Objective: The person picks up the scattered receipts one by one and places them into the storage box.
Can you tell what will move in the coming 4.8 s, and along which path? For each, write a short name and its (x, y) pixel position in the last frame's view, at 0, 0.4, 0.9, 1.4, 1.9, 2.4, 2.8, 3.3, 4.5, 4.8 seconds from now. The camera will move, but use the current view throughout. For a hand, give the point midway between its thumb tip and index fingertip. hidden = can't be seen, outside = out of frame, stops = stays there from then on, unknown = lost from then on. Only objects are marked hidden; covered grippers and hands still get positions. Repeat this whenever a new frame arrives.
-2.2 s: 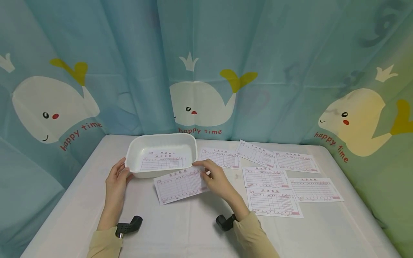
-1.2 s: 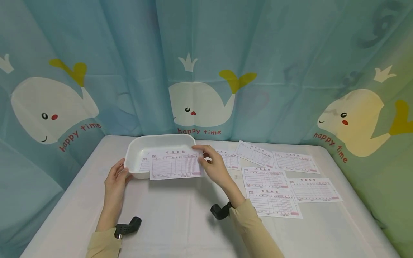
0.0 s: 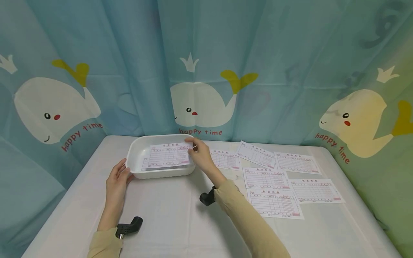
white receipt with pink print: (169, 156) (167, 155) (164, 158) (165, 159) (165, 160) (166, 163) stops
right hand: (187, 145) (182, 145) (179, 145) (180, 145) (185, 145) (190, 151) (194, 157) (203, 163) (246, 166) (262, 165)

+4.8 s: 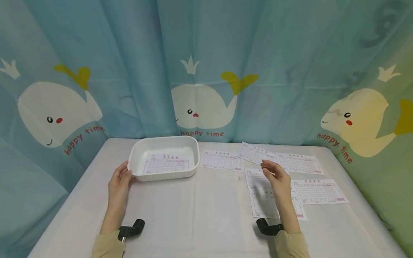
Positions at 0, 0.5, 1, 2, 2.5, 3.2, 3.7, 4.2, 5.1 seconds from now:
right hand: (264, 166) (278, 166) (292, 169) (287, 172) (284, 176) (282, 177) (282, 176) (286, 172) (294, 160)

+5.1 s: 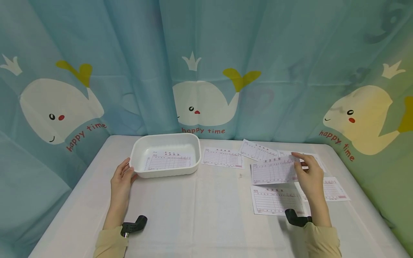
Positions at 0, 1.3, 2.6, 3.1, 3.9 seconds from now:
white receipt with pink print: (275, 171) (264, 152) (202, 144) (182, 147) (165, 153)
right hand: (296, 158) (276, 144) (218, 138) (197, 140) (177, 143)

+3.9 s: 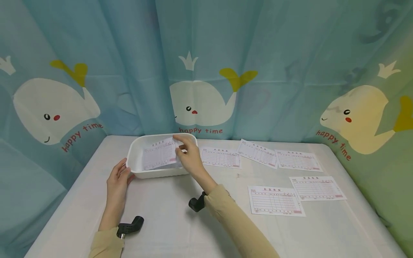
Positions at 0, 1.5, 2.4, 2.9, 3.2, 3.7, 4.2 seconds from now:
white receipt with pink print: (162, 153) (163, 162) stops
right hand: (174, 143) (183, 147) (198, 156) (209, 163) (216, 166) (235, 170) (259, 170)

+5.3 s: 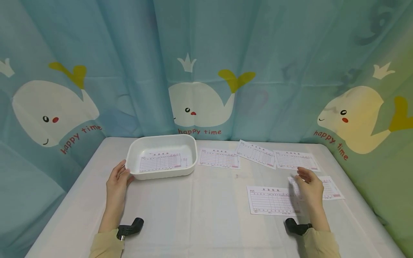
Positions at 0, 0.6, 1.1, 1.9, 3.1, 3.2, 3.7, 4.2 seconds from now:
white receipt with pink print: (316, 188) (316, 188) (316, 188) (316, 188) (314, 190) (314, 189) (316, 187) (319, 178)
right hand: (299, 172) (320, 171) (330, 172) (329, 178) (330, 178) (331, 178) (339, 171) (345, 161)

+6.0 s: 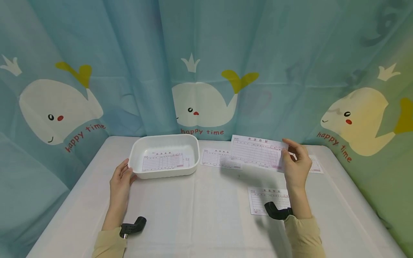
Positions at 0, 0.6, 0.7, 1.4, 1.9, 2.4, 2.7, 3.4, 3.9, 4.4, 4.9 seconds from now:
white receipt with pink print: (259, 153) (230, 151) (225, 151) (200, 152) (185, 150) (173, 155) (167, 158) (168, 158) stops
right hand: (285, 145) (255, 144) (250, 144) (221, 141) (203, 140) (187, 144) (182, 145) (184, 147) (189, 144) (200, 150) (216, 155)

